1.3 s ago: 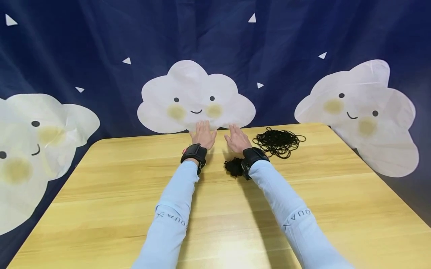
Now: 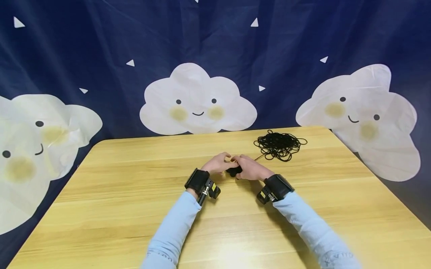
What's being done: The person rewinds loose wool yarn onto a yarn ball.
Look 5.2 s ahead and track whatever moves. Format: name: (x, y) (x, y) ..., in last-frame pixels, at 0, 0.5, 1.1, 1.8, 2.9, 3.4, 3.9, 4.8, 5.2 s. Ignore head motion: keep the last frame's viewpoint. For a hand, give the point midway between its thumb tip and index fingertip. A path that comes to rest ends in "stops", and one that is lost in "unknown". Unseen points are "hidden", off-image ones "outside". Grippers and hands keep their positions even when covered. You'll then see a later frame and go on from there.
black yarn ball: (234, 169) (227, 159) (218, 154) (216, 141) (220, 152) (211, 143) (216, 145) (211, 140) (212, 141)
left hand: (234, 160) (230, 157) (216, 152) (211, 141) (219, 148) (209, 139) (211, 138) (209, 138) (207, 134)
right hand: (233, 168) (225, 159) (228, 148) (222, 157) (224, 139) (240, 132) (229, 141) (216, 156) (216, 158)

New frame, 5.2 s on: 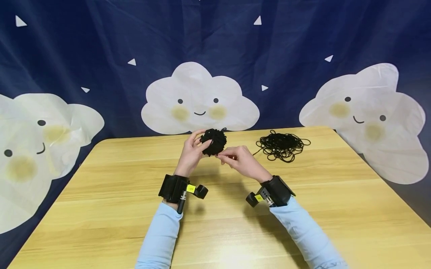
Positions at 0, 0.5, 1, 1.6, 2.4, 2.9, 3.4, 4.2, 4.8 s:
black yarn ball: (213, 142) (215, 145) (221, 154) (224, 154) (212, 141) (215, 145) (224, 155) (225, 160) (219, 144)
left hand: (209, 135) (215, 141) (221, 152) (222, 152) (208, 139) (215, 139) (225, 147) (225, 154) (214, 143)
right hand: (217, 159) (220, 154) (223, 142) (227, 143) (218, 156) (221, 152) (223, 144) (224, 141) (225, 148)

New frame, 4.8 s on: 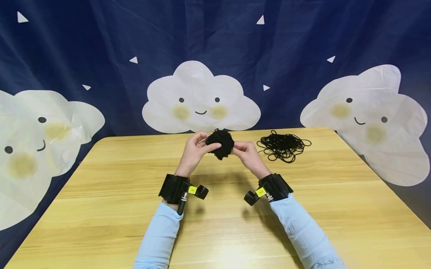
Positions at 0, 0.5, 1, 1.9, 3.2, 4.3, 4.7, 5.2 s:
black yarn ball: (220, 143) (211, 138) (219, 148) (222, 148) (213, 140) (224, 155) (225, 151) (217, 136)
left hand: (215, 142) (208, 139) (219, 141) (218, 146) (211, 137) (223, 150) (220, 149) (211, 136)
right hand: (226, 148) (219, 152) (223, 140) (228, 144) (215, 158) (224, 141) (229, 140) (218, 154)

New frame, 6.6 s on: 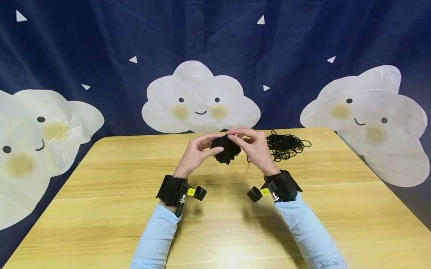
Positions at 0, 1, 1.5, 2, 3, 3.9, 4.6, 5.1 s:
black yarn ball: (226, 149) (223, 144) (215, 136) (219, 144) (229, 151) (215, 137) (222, 147) (228, 155)
left hand: (222, 143) (214, 142) (208, 137) (218, 138) (224, 151) (208, 138) (220, 144) (225, 152)
right hand: (229, 135) (225, 153) (217, 155) (227, 143) (231, 144) (222, 151) (228, 137) (228, 136)

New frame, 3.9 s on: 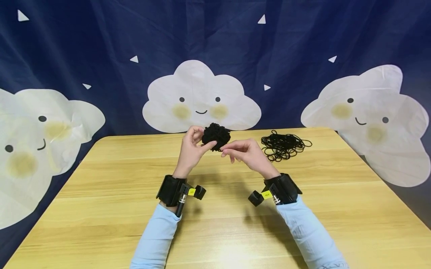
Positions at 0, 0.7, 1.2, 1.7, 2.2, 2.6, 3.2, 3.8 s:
black yarn ball: (216, 137) (223, 146) (229, 154) (227, 148) (221, 140) (219, 137) (215, 137) (221, 145)
left hand: (209, 137) (221, 143) (226, 151) (223, 148) (216, 138) (214, 136) (209, 136) (220, 138)
right hand: (222, 150) (229, 136) (228, 136) (232, 137) (228, 150) (222, 153) (220, 152) (226, 140)

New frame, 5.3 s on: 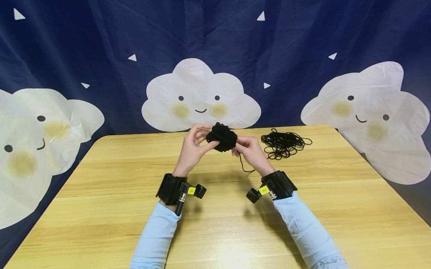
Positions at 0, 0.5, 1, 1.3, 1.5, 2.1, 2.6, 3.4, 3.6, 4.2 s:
black yarn ball: (222, 137) (216, 132) (215, 134) (216, 138) (218, 141) (223, 152) (228, 155) (217, 136) (214, 134) (212, 134)
left hand: (213, 135) (209, 128) (210, 133) (212, 134) (217, 136) (223, 146) (225, 152) (213, 135) (210, 133) (208, 136)
right hand: (229, 145) (218, 153) (218, 150) (220, 146) (222, 142) (223, 139) (227, 136) (221, 150) (215, 153) (217, 149)

